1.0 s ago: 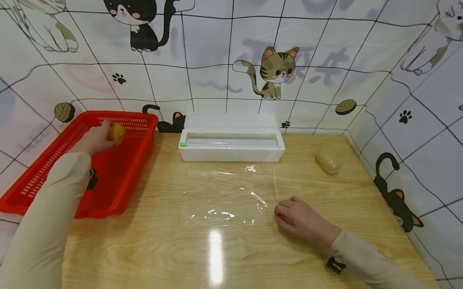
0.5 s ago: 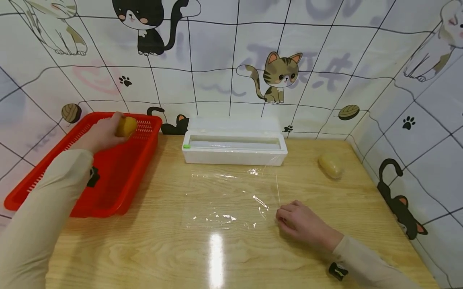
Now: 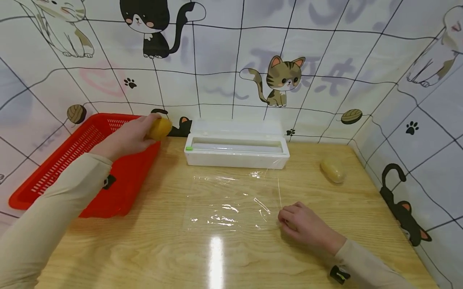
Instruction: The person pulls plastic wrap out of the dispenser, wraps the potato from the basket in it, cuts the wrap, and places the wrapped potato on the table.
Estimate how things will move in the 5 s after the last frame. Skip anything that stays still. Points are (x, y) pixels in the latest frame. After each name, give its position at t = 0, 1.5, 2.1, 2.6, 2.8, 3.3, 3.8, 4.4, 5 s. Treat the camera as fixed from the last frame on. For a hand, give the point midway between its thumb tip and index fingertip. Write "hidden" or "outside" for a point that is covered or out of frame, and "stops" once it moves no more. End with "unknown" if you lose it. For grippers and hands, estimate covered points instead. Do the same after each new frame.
yellow-brown potato: (160, 128) (233, 189) (240, 194) (240, 198) (240, 198) (240, 198) (239, 198) (236, 196) (236, 196)
clear plastic wrap sheet: (233, 201) (234, 199) (235, 199) (235, 198) (235, 199) (235, 198) (235, 196) (236, 190) (236, 190)
left hand: (161, 131) (233, 187) (239, 194) (241, 194) (241, 194) (242, 196) (240, 198) (211, 215) (195, 215)
right hand: (285, 224) (283, 224) (285, 224) (283, 225) (283, 225) (283, 226) (284, 225) (287, 211) (286, 204)

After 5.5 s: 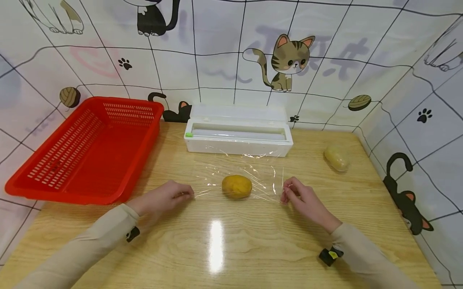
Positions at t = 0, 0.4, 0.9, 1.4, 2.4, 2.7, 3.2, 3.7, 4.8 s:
left hand: (194, 200) (195, 195) (198, 191) (197, 185) (201, 185) (200, 186) (196, 187) (213, 186) (240, 186)
right hand: (288, 190) (287, 187) (286, 184) (288, 181) (286, 187) (285, 186) (286, 185) (287, 186) (264, 195)

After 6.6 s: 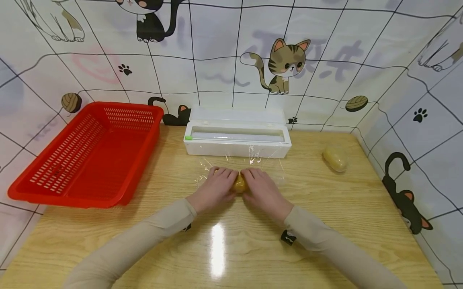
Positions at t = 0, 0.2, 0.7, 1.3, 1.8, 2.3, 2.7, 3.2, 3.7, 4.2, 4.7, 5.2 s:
yellow-brown potato: (240, 183) (240, 182) (240, 181) (239, 176) (239, 173) (238, 169) (239, 166) (239, 164) (239, 163) (238, 161) (238, 160) (233, 161)
clear plastic wrap sheet: (240, 173) (241, 172) (240, 171) (239, 167) (238, 164) (238, 161) (240, 158) (240, 157) (240, 156) (239, 156) (238, 154) (225, 158)
left hand: (239, 185) (239, 184) (238, 182) (238, 179) (236, 173) (236, 166) (238, 163) (238, 162) (239, 165) (238, 163) (234, 155) (199, 137)
right hand: (246, 183) (245, 182) (245, 181) (244, 177) (244, 174) (244, 167) (245, 169) (245, 167) (244, 165) (245, 164) (245, 161) (240, 157)

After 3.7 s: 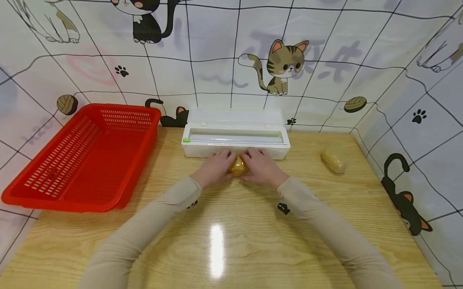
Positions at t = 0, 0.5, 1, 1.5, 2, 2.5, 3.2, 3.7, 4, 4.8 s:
clear plastic wrap sheet: (238, 161) (237, 160) (235, 159) (222, 163) (211, 167) stops
left hand: (238, 166) (236, 165) (232, 156) (197, 139) (193, 143) stops
right hand: (243, 167) (243, 166) (244, 163) (239, 159) (224, 153) (196, 141) (193, 140) (232, 141) (263, 142) (288, 146)

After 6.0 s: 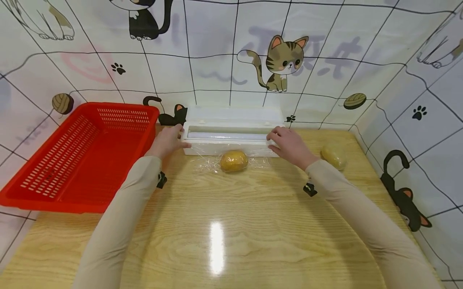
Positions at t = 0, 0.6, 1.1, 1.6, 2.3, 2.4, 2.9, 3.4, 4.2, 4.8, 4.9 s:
left hand: (190, 139) (196, 144) (197, 149) (203, 151) (227, 148) (227, 148) (230, 151) (231, 156) (228, 160) (222, 162) (220, 162)
right hand: (271, 144) (272, 150) (267, 153) (261, 157) (253, 151) (252, 152) (251, 149) (246, 159) (246, 162) stops

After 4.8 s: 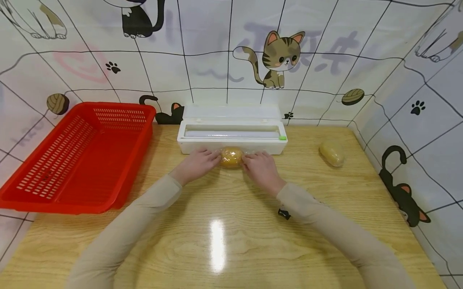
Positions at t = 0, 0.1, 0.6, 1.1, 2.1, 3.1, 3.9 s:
yellow-brown potato: (231, 157) (231, 157) (232, 157) (234, 158) (235, 159) (234, 171) (234, 173)
clear plastic wrap sheet: (231, 157) (231, 157) (234, 157) (235, 158) (237, 159) (236, 173) (237, 176)
left hand: (219, 161) (218, 161) (219, 163) (229, 160) (227, 165) (238, 166) (239, 167)
right hand: (245, 161) (246, 162) (249, 169) (250, 162) (253, 159) (252, 187) (250, 189)

